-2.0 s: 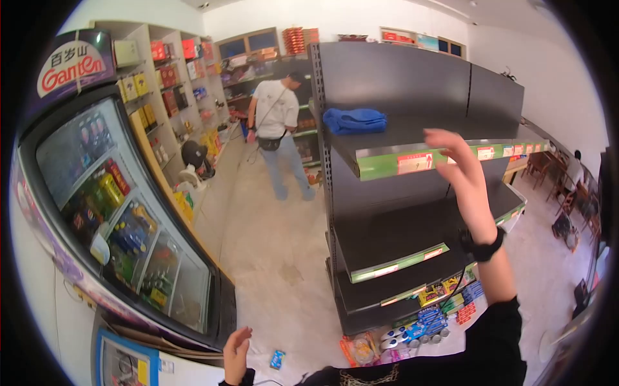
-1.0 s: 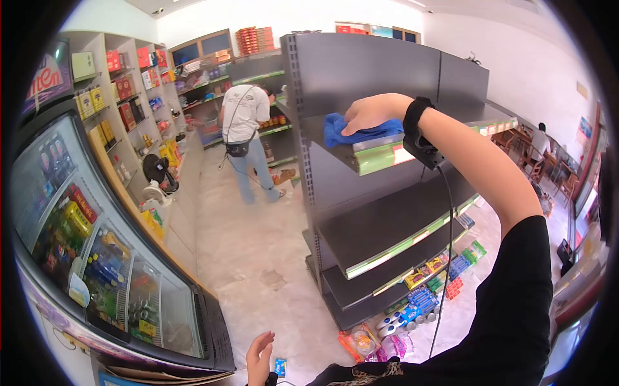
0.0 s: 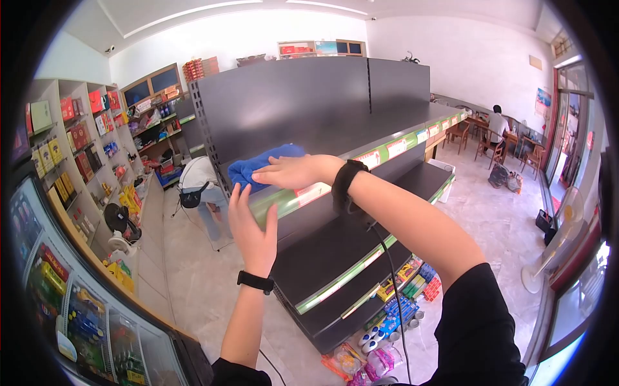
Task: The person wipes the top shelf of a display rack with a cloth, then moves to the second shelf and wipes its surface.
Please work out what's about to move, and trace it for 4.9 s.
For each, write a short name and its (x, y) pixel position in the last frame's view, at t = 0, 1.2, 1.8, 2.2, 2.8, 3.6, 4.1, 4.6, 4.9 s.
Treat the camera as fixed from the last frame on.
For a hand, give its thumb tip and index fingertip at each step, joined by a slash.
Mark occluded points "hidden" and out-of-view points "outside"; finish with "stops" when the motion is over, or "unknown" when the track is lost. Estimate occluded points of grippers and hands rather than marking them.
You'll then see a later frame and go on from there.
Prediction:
blue cleaning cloth: (266, 166) (392, 120) (340, 132) (257, 167) (304, 151) (379, 116) (372, 117) (298, 135) (246, 155)
left hand: (270, 207)/(247, 186) (281, 173)/(274, 168) (287, 167)/(280, 169) (290, 167)/(283, 176) (287, 169)/(279, 173) (283, 171)/(280, 174) stops
right hand: (254, 182)/(256, 172) (398, 115)/(395, 120) (336, 130)/(340, 132) (245, 161)/(250, 169) (304, 138)/(302, 150) (376, 110)/(378, 114) (360, 118)/(369, 113) (296, 145)/(293, 133) (249, 166)/(244, 152)

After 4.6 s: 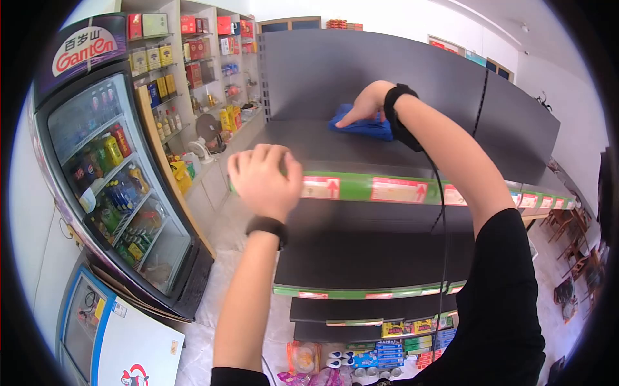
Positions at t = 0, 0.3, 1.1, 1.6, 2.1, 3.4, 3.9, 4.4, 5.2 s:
blue cleaning cloth: (364, 124) (294, 122) (425, 154) (506, 166) (514, 169) (525, 173) (527, 171) (522, 170) (512, 168)
left hand: (285, 156)/(285, 156) (285, 156)/(284, 158) (283, 155)/(281, 158) (280, 155)/(279, 159) (282, 157)/(279, 158) (259, 144)/(248, 123) (458, 134)/(440, 105) (487, 157)/(470, 135) (487, 160)/(470, 142)
right hand: (336, 132)/(356, 119) (277, 134)/(293, 119) (437, 156)/(412, 155) (501, 168)/(506, 164) (499, 167)/(499, 166) (510, 173)/(504, 180) (535, 162)/(521, 173) (532, 173)/(522, 171) (509, 163)/(504, 159)

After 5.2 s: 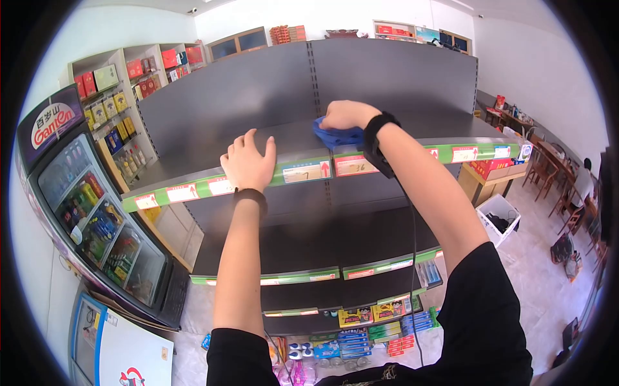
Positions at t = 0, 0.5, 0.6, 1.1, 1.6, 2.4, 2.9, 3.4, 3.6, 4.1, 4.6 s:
blue cleaning cloth: (340, 132) (359, 125) (367, 124) (403, 124) (479, 126) (486, 126) (381, 128) (333, 123) (329, 120) (331, 125) (447, 120)
left hand: (269, 140)/(251, 131) (268, 142)/(258, 141) (267, 144)/(260, 145) (265, 143)/(259, 148) stops
right hand: (323, 129)/(331, 126) (354, 127)/(349, 123) (369, 127)/(363, 121) (407, 132)/(395, 123) (481, 134)/(469, 124) (489, 131)/(477, 122) (390, 136)/(364, 131) (335, 126)/(316, 124) (326, 123)/(315, 121) (319, 126)/(325, 119) (442, 119)/(446, 116)

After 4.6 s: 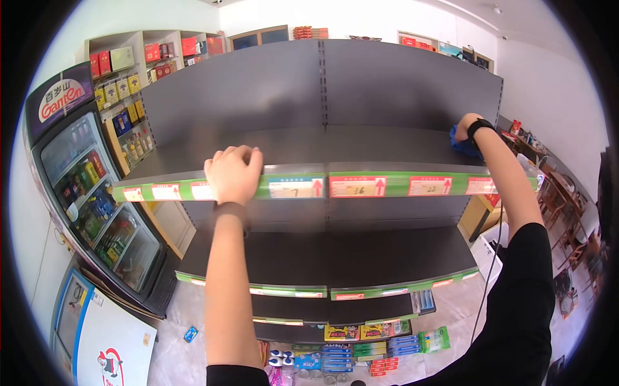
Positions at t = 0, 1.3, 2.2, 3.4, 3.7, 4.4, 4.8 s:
blue cleaning cloth: (464, 143) (497, 145) (516, 156) (496, 153) (459, 151) (316, 149) (271, 143)
left hand: (255, 150)/(251, 156) (246, 150)/(246, 157) (249, 148)/(248, 155) (253, 151)/(250, 156) (254, 151)/(250, 157) (245, 153)/(239, 136) (243, 154)/(238, 135)
right hand: (459, 141)/(464, 139) (498, 146)/(499, 141) (519, 161)/(508, 149) (502, 161)/(493, 158) (472, 154)/(461, 157) (318, 154)/(295, 155) (269, 146)/(253, 146)

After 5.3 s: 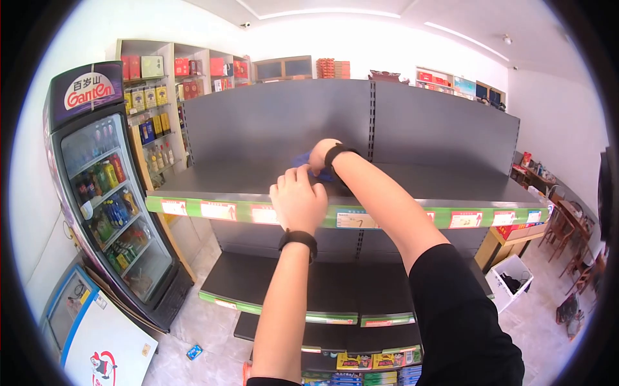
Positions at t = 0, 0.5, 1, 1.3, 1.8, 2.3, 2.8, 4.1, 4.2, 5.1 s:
blue cleaning cloth: (314, 167) (360, 168) (468, 178) (501, 186) (525, 190) (510, 190) (423, 185) (288, 160) (312, 167) (437, 178)
left hand: (311, 184)/(306, 169) (309, 184)/(305, 168) (311, 184)/(306, 170) (311, 184)/(308, 174) (310, 183)/(309, 177) (311, 184)/(309, 176) (311, 180)/(300, 159) (304, 182)/(278, 151) (305, 182)/(280, 151) (312, 183)/(310, 185)
right hand: (317, 175)/(315, 166) (354, 167)/(359, 158) (461, 180)/(471, 172) (501, 188)/(494, 179) (531, 199)/(527, 191) (518, 201)/(504, 189) (440, 197)/(413, 188) (299, 168)/(301, 159) (310, 169)/(313, 159) (444, 190)/(436, 176)

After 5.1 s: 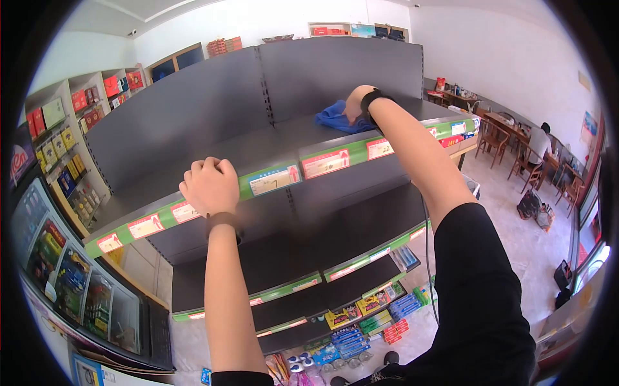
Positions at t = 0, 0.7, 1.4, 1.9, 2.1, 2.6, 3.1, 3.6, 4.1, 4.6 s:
blue cleaning cloth: (344, 118) (372, 108) (422, 102) (437, 106) (440, 108) (430, 110) (360, 129) (364, 123) (364, 123) (356, 121)
left hand: (217, 163)/(217, 165) (217, 164)/(217, 169) (210, 164)/(212, 167) (211, 163)/(212, 166) (211, 163)/(213, 166) (215, 164)/(217, 168) (216, 164)/(218, 171) (215, 165)/(217, 171) (234, 134)/(215, 115) (402, 138)/(375, 120)
right hand: (354, 127)/(344, 116) (386, 114)/(368, 106) (432, 110)/(420, 100) (447, 113)/(436, 104) (454, 114)/(439, 106) (437, 115)/(428, 111) (361, 115)/(351, 116) (393, 105)/(395, 118) (397, 104)/(396, 114) (396, 103)/(398, 113)

